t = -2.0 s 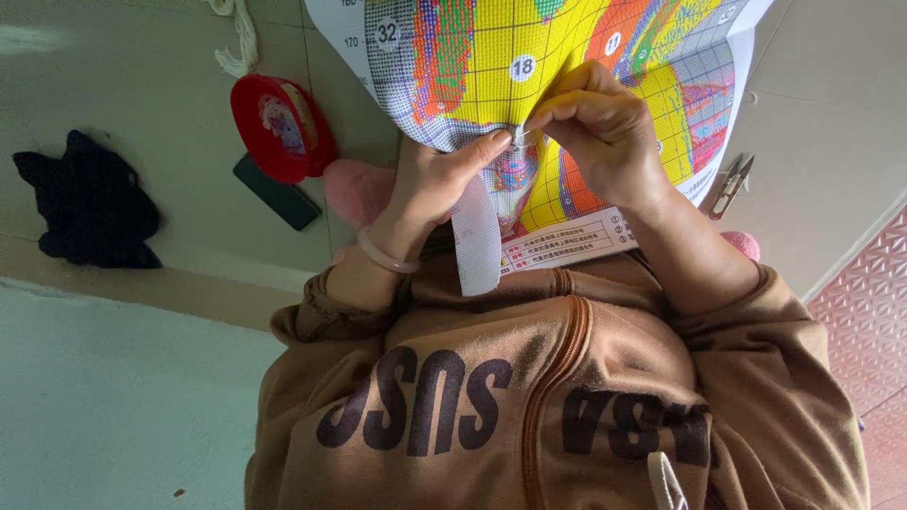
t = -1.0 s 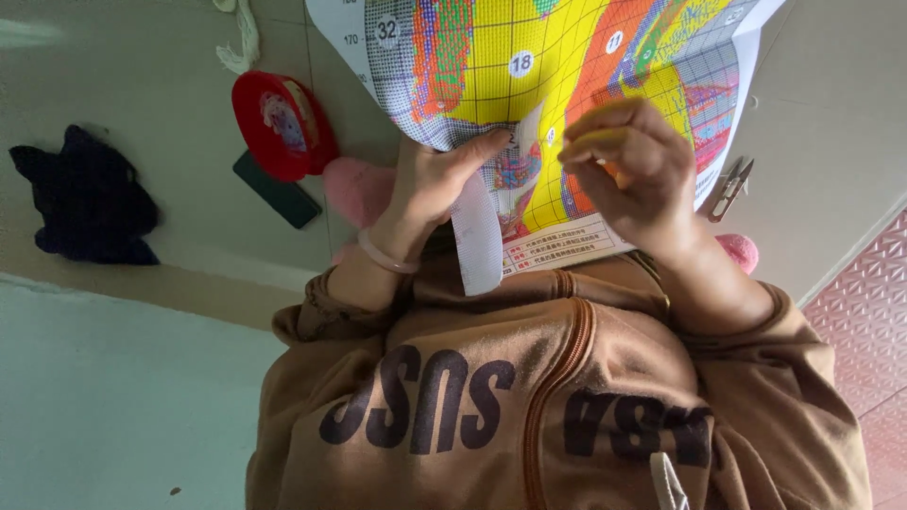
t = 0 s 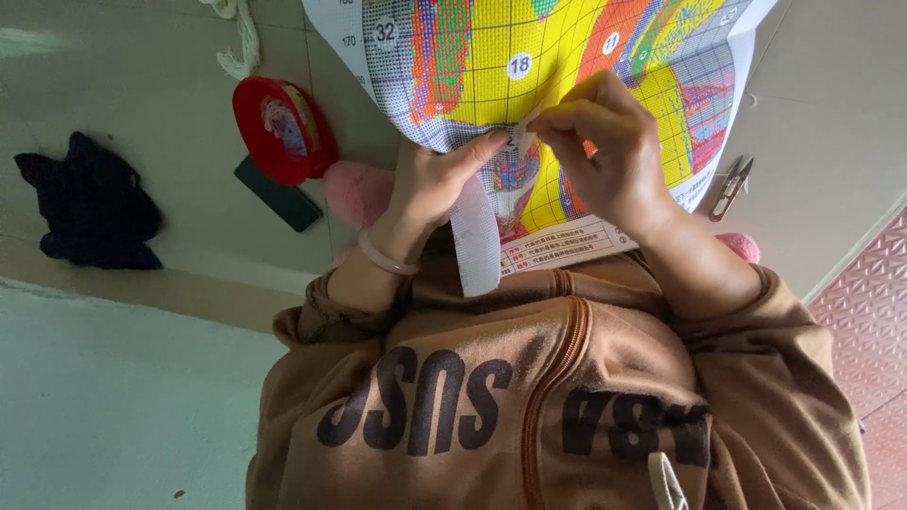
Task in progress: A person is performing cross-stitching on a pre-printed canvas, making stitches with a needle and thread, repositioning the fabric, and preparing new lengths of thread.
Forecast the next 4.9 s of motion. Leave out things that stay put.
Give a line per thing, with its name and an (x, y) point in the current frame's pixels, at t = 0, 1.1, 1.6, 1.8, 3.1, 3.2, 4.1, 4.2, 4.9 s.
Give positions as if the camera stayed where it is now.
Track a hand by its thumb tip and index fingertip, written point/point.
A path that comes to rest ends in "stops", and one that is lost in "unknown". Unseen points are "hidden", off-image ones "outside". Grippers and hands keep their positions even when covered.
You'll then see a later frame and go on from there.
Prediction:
needle with white thread: (522, 130) hidden (551, 165) (544, 143) (520, 131) (520, 131) hidden hidden (521, 126)
left hand: (502, 134)/(501, 96) (518, 126)/(502, 83) (513, 138)/(495, 93) (509, 131)/(500, 93) (507, 133)/(506, 97) (506, 132)/(508, 100) (516, 126)/(490, 78) (518, 130)/(493, 79) (506, 129)/(501, 87)
right hand: (542, 122)/(532, 123) (532, 126)/(511, 139) (577, 144)/(568, 155) (564, 138)/(561, 138) (539, 116)/(535, 119) (539, 114)/(535, 118) (528, 139)/(514, 142) (563, 141)/(548, 149) (552, 134)/(534, 126)

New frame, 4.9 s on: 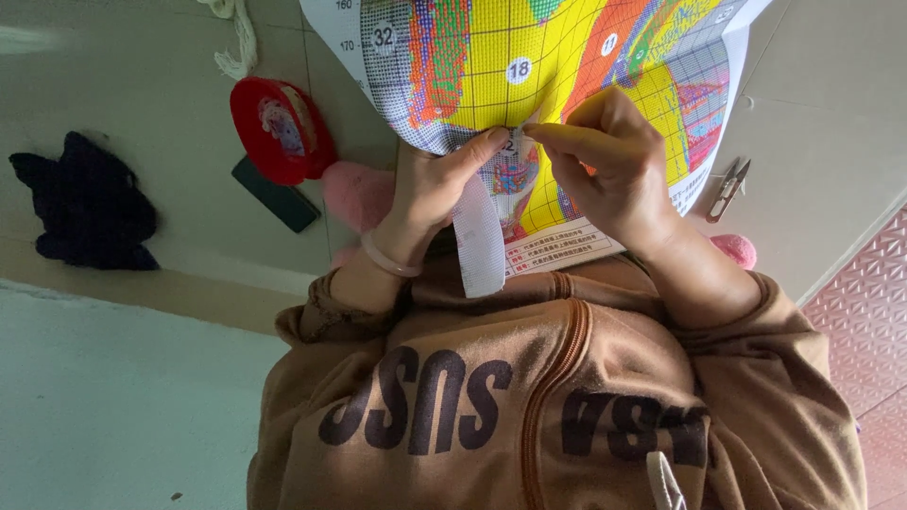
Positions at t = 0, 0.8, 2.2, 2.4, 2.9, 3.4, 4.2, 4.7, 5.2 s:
needle with white thread: (519, 129) (520, 130) (520, 135) (518, 135) (530, 143) (542, 152) (520, 126) stops
right hand: (550, 137)/(532, 130) (544, 118)/(535, 120) (535, 120)/(530, 125) (532, 120)/(540, 123) (528, 134)/(502, 150) (558, 132)/(558, 130) (545, 137)/(531, 127) (545, 112)/(535, 113) (541, 111)/(539, 116)

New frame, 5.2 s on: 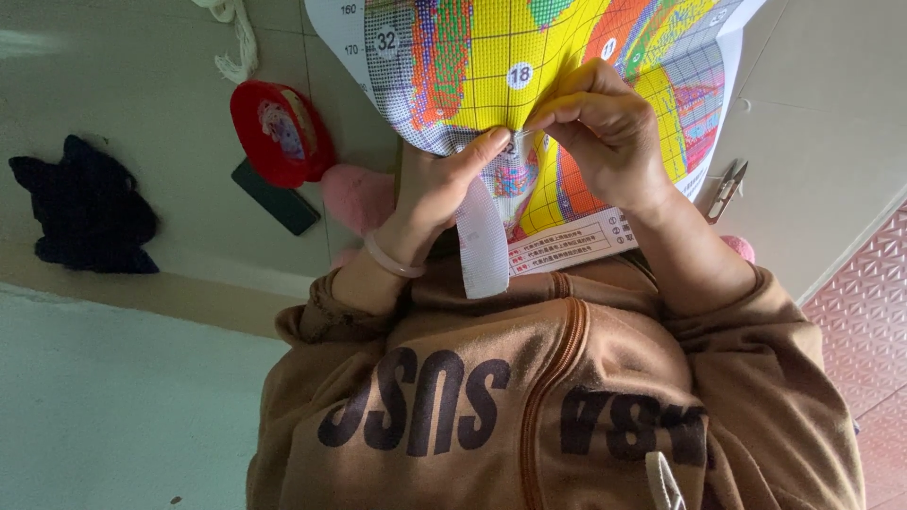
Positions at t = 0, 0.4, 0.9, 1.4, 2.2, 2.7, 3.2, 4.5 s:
printed cross-stitch canvas: (540, 95) (538, 93) (544, 91) (542, 96) (541, 99) (540, 98) (539, 101) (578, 111)
needle with white thread: (520, 135) (521, 136) (527, 146) (534, 158) (521, 131) (518, 131) (515, 133) hidden
left hand: (504, 134)/(497, 93) (505, 136)/(499, 99) (511, 129)/(505, 106) (515, 136)/(501, 93) (502, 135)/(494, 91) (504, 136)/(496, 91) (505, 141)/(497, 103) (459, 50)/(454, 58)
right hand: (538, 115)/(536, 120) (531, 124)/(547, 115) (533, 126)/(517, 132) (564, 139)/(555, 153) (550, 138)/(537, 132) (545, 143)/(529, 132) (537, 146)/(530, 131) (610, 231)/(589, 216)

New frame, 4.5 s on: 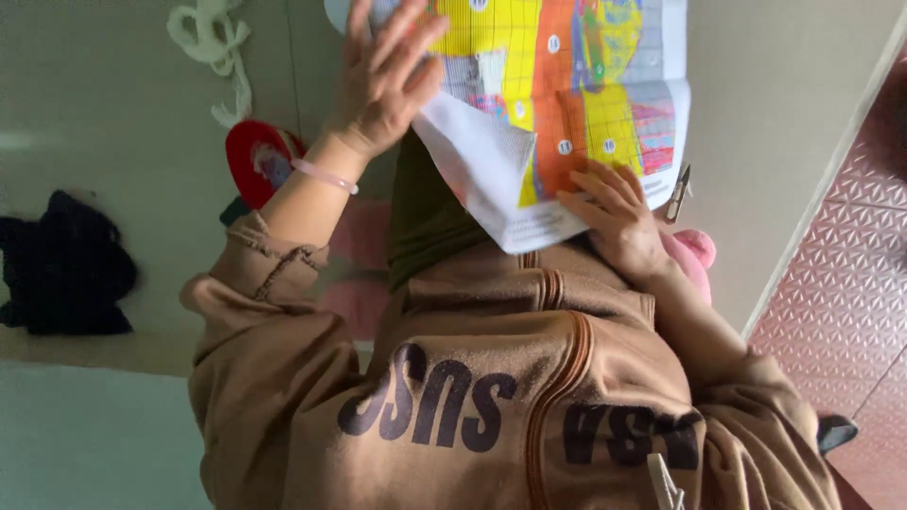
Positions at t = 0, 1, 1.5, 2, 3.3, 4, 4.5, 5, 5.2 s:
printed cross-stitch canvas: (546, 99) (579, 129) (578, 87) (584, 74) (583, 102) (575, 118) (574, 120) (562, 126) (559, 127)
needle with white thread: hidden hidden hidden hidden hidden hidden (617, 168) (604, 168) (599, 164)
left hand: (443, 55)/(440, 61) (505, 240)/(519, 199) (564, 215)/(574, 157) (507, 178)/(519, 175) (562, 168)/(560, 117) (561, 194)/(551, 151) (552, 192)/(545, 155) (548, 193)/(542, 187) (546, 188)/(527, 196)

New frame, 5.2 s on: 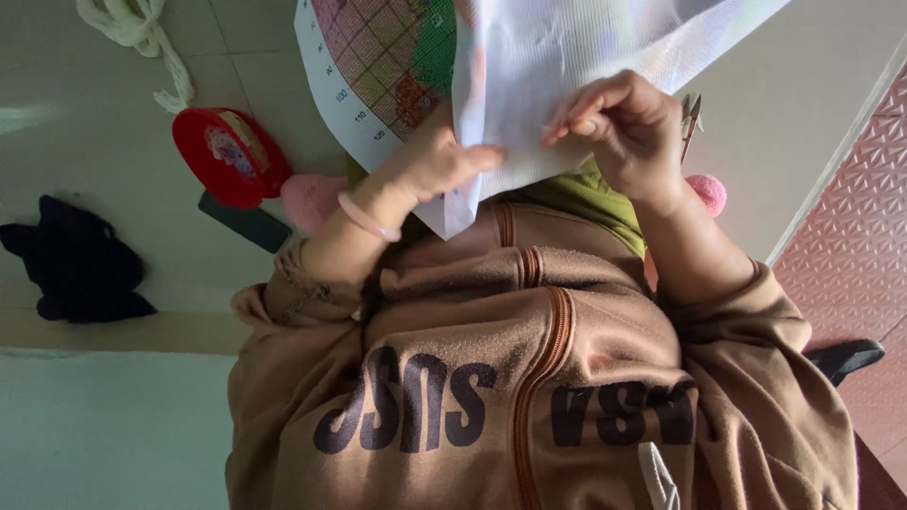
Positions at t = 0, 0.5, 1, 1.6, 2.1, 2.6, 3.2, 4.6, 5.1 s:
printed cross-stitch canvas: (510, 78) (529, 72) (525, 81) (513, 82) (506, 88) (507, 90) (507, 89) (520, 92) (519, 95)
needle with white thread: (543, 139) (561, 124) (584, 151) (573, 158) (565, 164) (566, 153) (561, 161) (565, 169) (559, 172)
left hand: (501, 155)/(482, 167) (523, 130)/(511, 131) (537, 141)/(536, 147) (560, 145)/(553, 146) (562, 143)/(534, 149) (552, 146)/(524, 151) (549, 157)/(534, 151) (545, 176)/(525, 157) (537, 177)/(500, 158)
right hand: (576, 121)/(580, 120) (592, 126)/(593, 125) (614, 173)/(609, 176) (567, 189)/(551, 201) (589, 173)/(576, 182) (584, 146)/(578, 147) (588, 142)/(573, 151) (586, 155)/(586, 159) (582, 156)/(577, 164)

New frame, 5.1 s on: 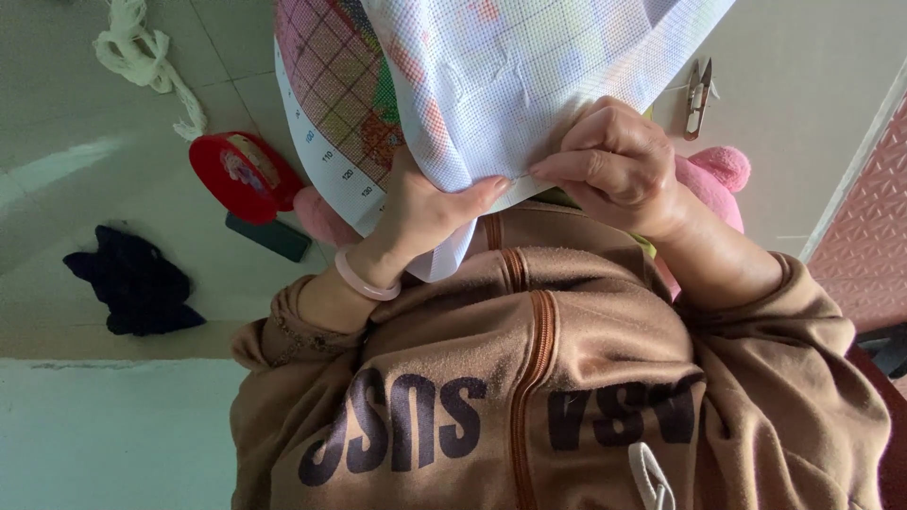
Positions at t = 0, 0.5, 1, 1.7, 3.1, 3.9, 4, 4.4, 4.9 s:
needle with white thread: (522, 176) (518, 179) (526, 179) hidden (512, 164) (504, 159) (504, 158) (503, 161) (502, 170)
left hand: (507, 180)/(467, 165) (492, 180)/(474, 156) (501, 179)/(483, 158) (511, 178)/(485, 172) (497, 170)/(496, 127) (491, 164)/(489, 144) (491, 165)/(490, 131) (492, 170)/(489, 141) (497, 172)/(480, 142)
right hand: (545, 156)/(538, 166) (539, 165)/(532, 175) (548, 169)/(541, 177) (530, 192)/(521, 193) (532, 149)/(530, 156) (528, 149)/(518, 152) (528, 147)/(518, 152) (522, 151)/(515, 153) (520, 147)/(513, 161)

